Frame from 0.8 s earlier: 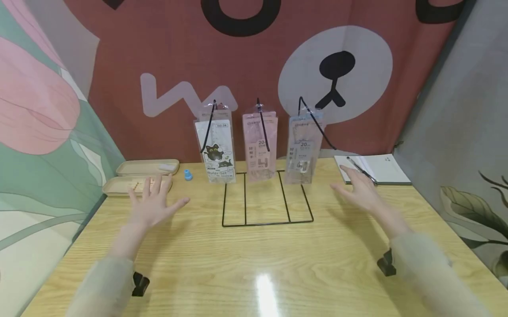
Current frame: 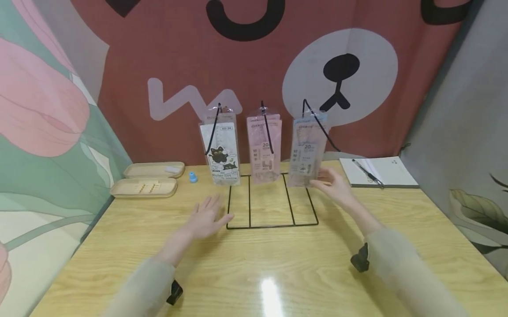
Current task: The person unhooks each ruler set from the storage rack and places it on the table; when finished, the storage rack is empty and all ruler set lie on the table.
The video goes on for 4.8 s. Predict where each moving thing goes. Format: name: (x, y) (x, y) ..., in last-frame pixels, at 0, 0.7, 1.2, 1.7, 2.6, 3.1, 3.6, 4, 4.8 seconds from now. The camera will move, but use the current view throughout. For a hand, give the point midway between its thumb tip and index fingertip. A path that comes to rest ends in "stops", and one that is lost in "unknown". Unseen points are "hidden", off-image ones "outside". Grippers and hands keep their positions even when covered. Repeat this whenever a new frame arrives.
purple-gray ruler set: (306, 151) (307, 158) (309, 171) (328, 194) (344, 216) (337, 220) (329, 222) stops
left hand: (228, 203) (237, 210) unknown
right hand: (316, 175) (311, 179) (314, 195) (331, 222) (365, 230) (367, 226) (338, 187) (321, 168) (311, 175)

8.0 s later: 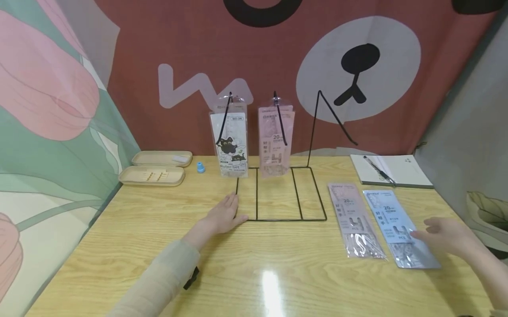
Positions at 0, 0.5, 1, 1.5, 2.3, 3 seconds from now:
pink ruler set: (276, 142) (276, 142) (276, 142) (276, 142) (275, 151) (291, 200)
right hand: (419, 225) (365, 201) (314, 177) (291, 160) (280, 172) (305, 224)

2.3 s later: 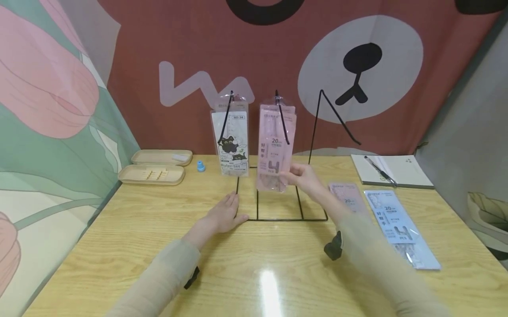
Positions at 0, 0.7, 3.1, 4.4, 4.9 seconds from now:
pink ruler set: (276, 151) (292, 200) (437, 230) stops
right hand: (281, 171) (307, 224) unknown

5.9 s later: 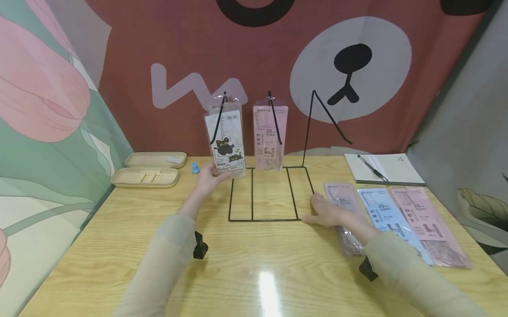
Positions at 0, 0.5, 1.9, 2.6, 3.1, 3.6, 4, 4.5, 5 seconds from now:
white ruler set with black cats: (226, 144) (226, 156) (195, 205) (206, 217) stops
left hand: (229, 167) (229, 183) (193, 225) (195, 234) (191, 195) (209, 171) (220, 159) (231, 156) (231, 166)

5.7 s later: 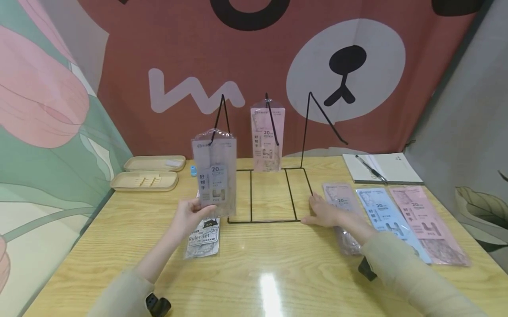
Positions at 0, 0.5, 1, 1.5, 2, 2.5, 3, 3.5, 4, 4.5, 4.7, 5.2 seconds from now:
purple-gray ruler set: (216, 175) (170, 187) (164, 218) (167, 226) stops
pink ruler set: (268, 138) (268, 138) (268, 138) (268, 138) (268, 138) (268, 138) (268, 138) (268, 138) (269, 139) (270, 149) (270, 157) (273, 185)
left hand: (218, 205) (180, 220) (158, 236) (155, 239) (159, 214) (200, 180) (234, 164) (255, 157) (270, 159) (272, 173) (271, 182) (268, 211)

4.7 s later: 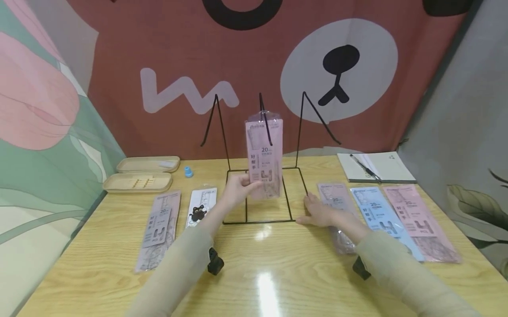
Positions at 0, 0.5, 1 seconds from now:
pink ruler set: (264, 158) (268, 186) (243, 208)
left hand: (265, 182) (263, 212) (242, 232)

